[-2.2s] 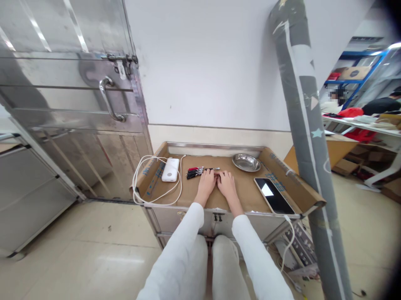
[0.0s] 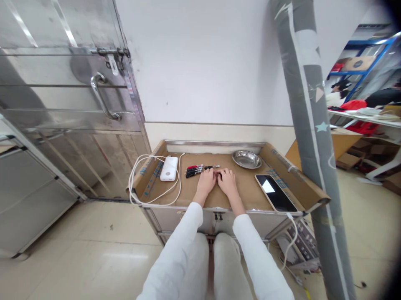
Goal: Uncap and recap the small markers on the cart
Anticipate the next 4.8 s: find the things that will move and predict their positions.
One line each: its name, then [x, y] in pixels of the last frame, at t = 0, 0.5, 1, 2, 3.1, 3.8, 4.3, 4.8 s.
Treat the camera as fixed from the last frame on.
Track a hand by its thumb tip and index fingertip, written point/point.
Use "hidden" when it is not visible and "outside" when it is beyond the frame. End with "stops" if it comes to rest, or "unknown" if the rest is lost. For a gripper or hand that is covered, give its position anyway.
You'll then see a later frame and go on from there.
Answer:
right hand: [220, 176]/[217, 174] [220, 176]/[217, 174] [220, 176]/[217, 174] [220, 175]/[217, 173] [219, 175]/[215, 170] [219, 175]/[216, 170] [219, 175]/[215, 171] [217, 171]/[214, 165]

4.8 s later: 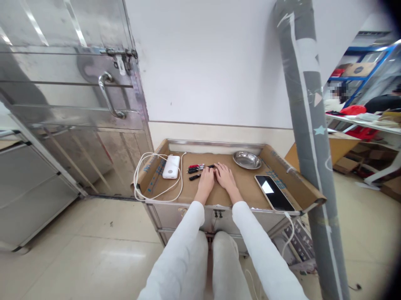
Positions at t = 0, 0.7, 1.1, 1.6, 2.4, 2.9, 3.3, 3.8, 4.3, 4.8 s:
right hand: [218, 170]/[215, 165] [215, 168]/[214, 167] [216, 168]/[213, 165] [214, 167]/[210, 162] [216, 165]/[212, 162] [222, 170]/[217, 169] [221, 174]/[220, 172] [220, 173]/[217, 174] stops

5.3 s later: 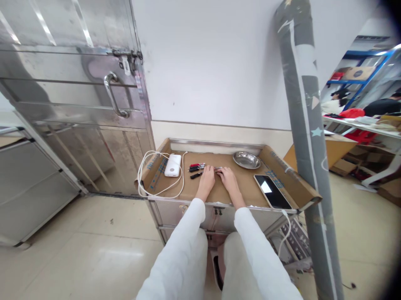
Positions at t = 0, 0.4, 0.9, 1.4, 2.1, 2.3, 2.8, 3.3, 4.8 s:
small black marker: [217, 169] [220, 171] [220, 169] [218, 167] [198, 169] [196, 168] [197, 168] [197, 168] [215, 168]
left hand: [211, 173]/[215, 170] [220, 178]/[220, 174] [217, 171]/[215, 170] [215, 171]/[214, 170] [204, 174]/[204, 171] [204, 173]/[204, 170] [215, 177]/[217, 178] [211, 176]/[212, 175] [217, 170]/[218, 167]
right hand: [219, 172]/[216, 173] [223, 169]/[220, 169] [225, 168]/[222, 167] [224, 169]/[221, 167] [222, 175]/[217, 171] stops

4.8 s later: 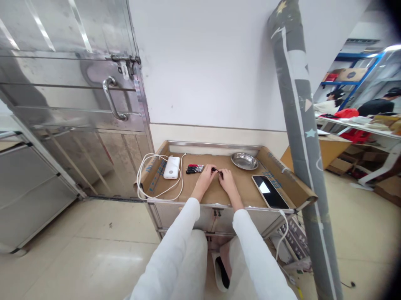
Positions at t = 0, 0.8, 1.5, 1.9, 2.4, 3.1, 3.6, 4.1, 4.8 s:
left hand: [216, 172]/[217, 169] [207, 168]/[209, 166] [205, 167]/[206, 166] [205, 167]/[207, 166] [205, 167]/[207, 167] [209, 172]/[211, 171] [211, 175]/[214, 174] [207, 172]/[211, 170] [208, 174]/[209, 171]

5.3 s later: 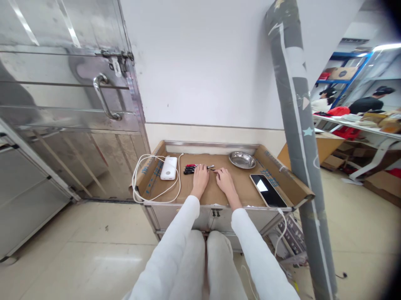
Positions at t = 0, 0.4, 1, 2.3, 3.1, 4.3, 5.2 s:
small black marker: [192, 172] [192, 172] [192, 171] [211, 170] stops

